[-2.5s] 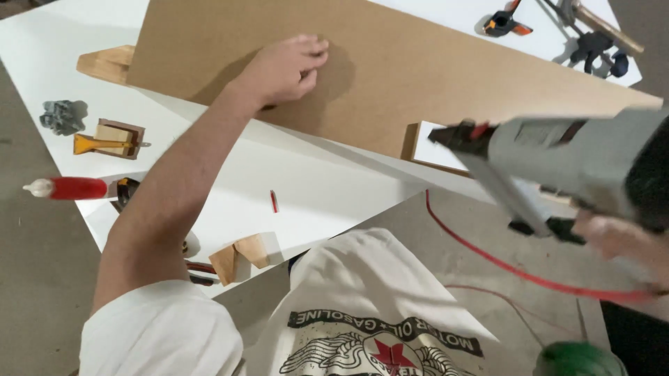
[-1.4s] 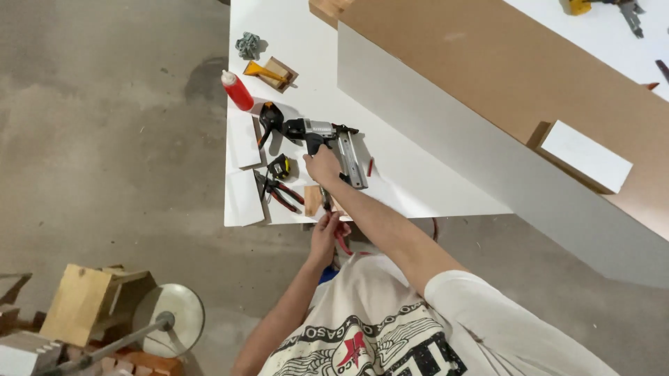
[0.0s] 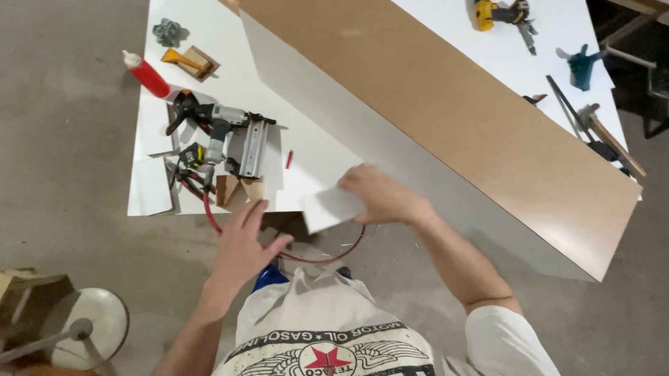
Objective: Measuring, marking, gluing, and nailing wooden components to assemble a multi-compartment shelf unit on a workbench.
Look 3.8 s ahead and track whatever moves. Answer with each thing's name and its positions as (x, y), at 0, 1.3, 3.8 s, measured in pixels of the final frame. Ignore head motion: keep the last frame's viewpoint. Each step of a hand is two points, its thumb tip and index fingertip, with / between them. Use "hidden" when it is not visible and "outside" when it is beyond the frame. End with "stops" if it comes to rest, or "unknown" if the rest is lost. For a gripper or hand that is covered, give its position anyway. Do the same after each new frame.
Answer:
white shelf unit with compartments: (439, 115) (439, 115) (499, 95)
left hand: (286, 236)/(262, 201) (262, 209)/(252, 219) outside
right hand: (358, 218)/(344, 182) (399, 334)/(398, 339) outside

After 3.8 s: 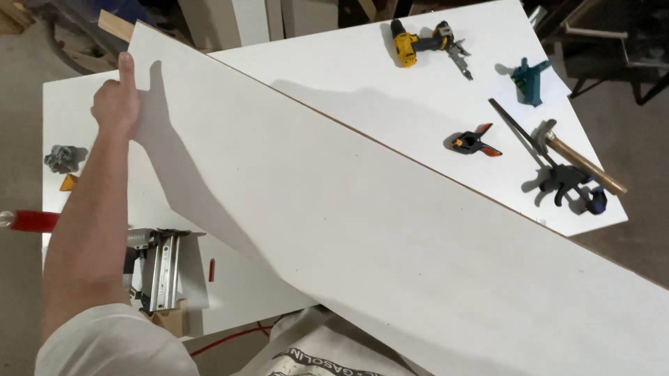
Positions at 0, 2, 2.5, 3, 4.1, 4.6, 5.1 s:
white shelf unit with compartments: (387, 225) (359, 249) (341, 222) (350, 207) (355, 212) (340, 209) (358, 209)
left hand: (124, 56)/(135, 103) (136, 191)/(146, 182) (150, 199)/(146, 194) (144, 154)/(149, 143) (176, 107)/(149, 105) unknown
right hand: outside outside outside outside (595, 336)/(608, 366) (578, 324)/(594, 338) (627, 313)/(603, 328)

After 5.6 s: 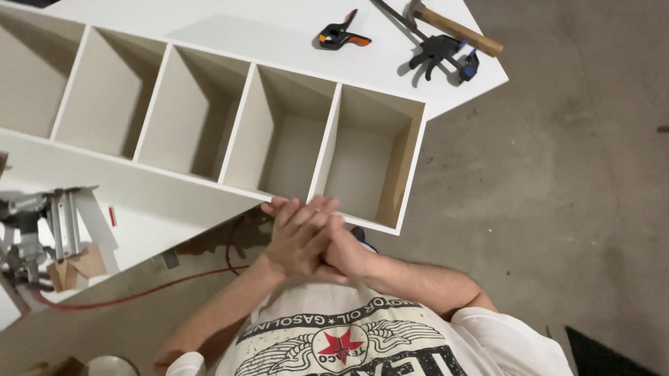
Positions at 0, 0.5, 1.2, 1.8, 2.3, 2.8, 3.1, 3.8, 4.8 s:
white shelf unit with compartments: (178, 120) (178, 120) (178, 120) (178, 120) (164, 107) (153, 112) (129, 105) (164, 81) (139, 128)
left hand: (351, 280)/(344, 220) (285, 305)/(238, 259) (115, 277)/(109, 297) (91, 76)/(93, 58) (160, 58)/(159, 47) (147, 51)/(148, 46) (98, 23)/(93, 20) (78, 73)/(63, 89) (102, 178)/(108, 193)
right hand: (347, 212)/(295, 195) (229, 245)/(182, 236) (202, 247)/(204, 264) (202, 217)/(201, 223) (180, 161)/(179, 194) (179, 179)/(184, 195) (176, 176)/(182, 194) (257, 49)/(271, 49) (180, 68)/(189, 61)

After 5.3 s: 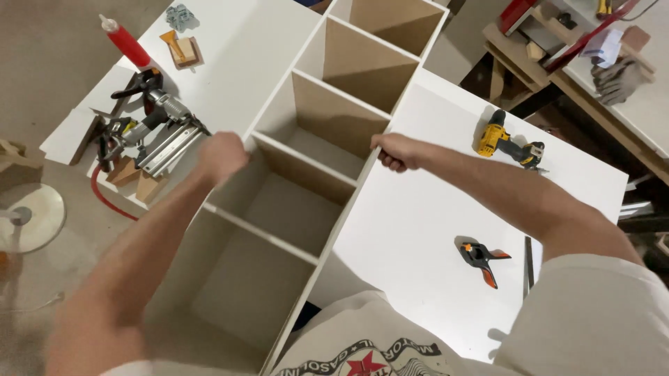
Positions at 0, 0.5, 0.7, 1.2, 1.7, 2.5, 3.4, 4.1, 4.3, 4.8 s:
white shelf unit with compartments: (305, 162) (302, 151) (302, 151) (284, 210) (352, 229) (395, 217) stops
left hand: (249, 153)/(237, 153) (94, 280)/(113, 280) (98, 308)/(125, 301) (148, 337)/(149, 326) outside/(251, 362) outside outside outside outside (45, 295)/(48, 309)
right hand: (370, 144)/(382, 152) (362, 238)/(360, 255) (317, 325)/(312, 317) (290, 364)/(308, 337) (397, 358)/(401, 341) outside outside outside (167, 363)/(175, 367) (123, 231)/(155, 200)

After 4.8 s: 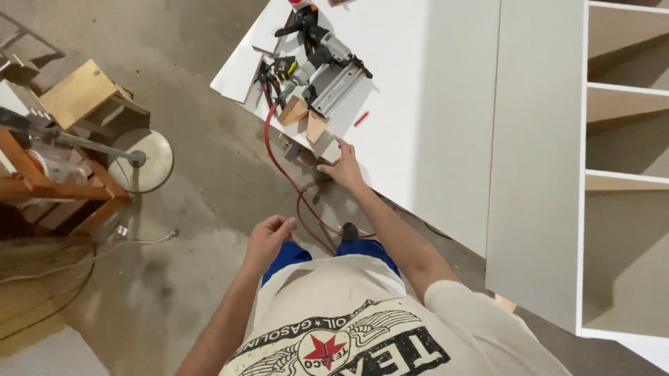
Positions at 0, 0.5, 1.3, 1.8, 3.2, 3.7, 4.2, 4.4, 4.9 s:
tapered wooden leg: (316, 127) (319, 138) (326, 165) (363, 187) (206, 102) (320, 212) (395, 343) (442, 363) (536, 366)
red glue bottle: hidden outside outside outside (307, 8) (360, 307) outside outside outside
left hand: (294, 219)/(294, 233) (280, 156)/(279, 162) (317, 175)/(334, 161) (367, 203)/(367, 191) (210, 103)/(208, 99) (319, 238)/(317, 216) outside/(396, 351) outside/(444, 369) outside/(542, 369)
right hand: (317, 170)/(339, 141) (303, 153)/(331, 129) (344, 186)/(350, 180) (375, 189)/(380, 185) (303, 9)/(325, 8) (358, 307)/(366, 301) outside outside outside

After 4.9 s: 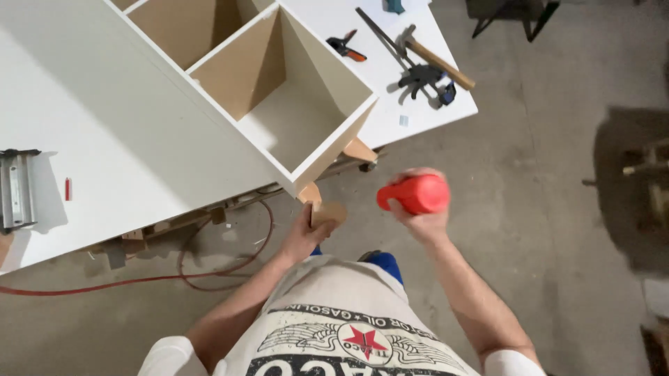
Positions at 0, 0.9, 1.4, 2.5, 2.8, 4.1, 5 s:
tapered wooden leg: (327, 215) (381, 194) (373, 205) (369, 200) (368, 198) (371, 196) (431, 152)
red glue bottle: (415, 195) (434, 135) (418, 156) (414, 152) (412, 150) (424, 130) (429, 110)
left hand: (337, 222)/(323, 215) (396, 201)/(370, 187) (388, 210)/(363, 194) (382, 209)/(356, 194) (382, 209)/(357, 193) (384, 209)/(358, 193) (442, 167)/(424, 149)
right hand: (396, 205)/(429, 178) (415, 158)/(401, 118) (392, 179)/(387, 147) (392, 164)/(387, 131) (389, 161)/(383, 131) (396, 146)/(397, 115) (434, 108)/(418, 117)

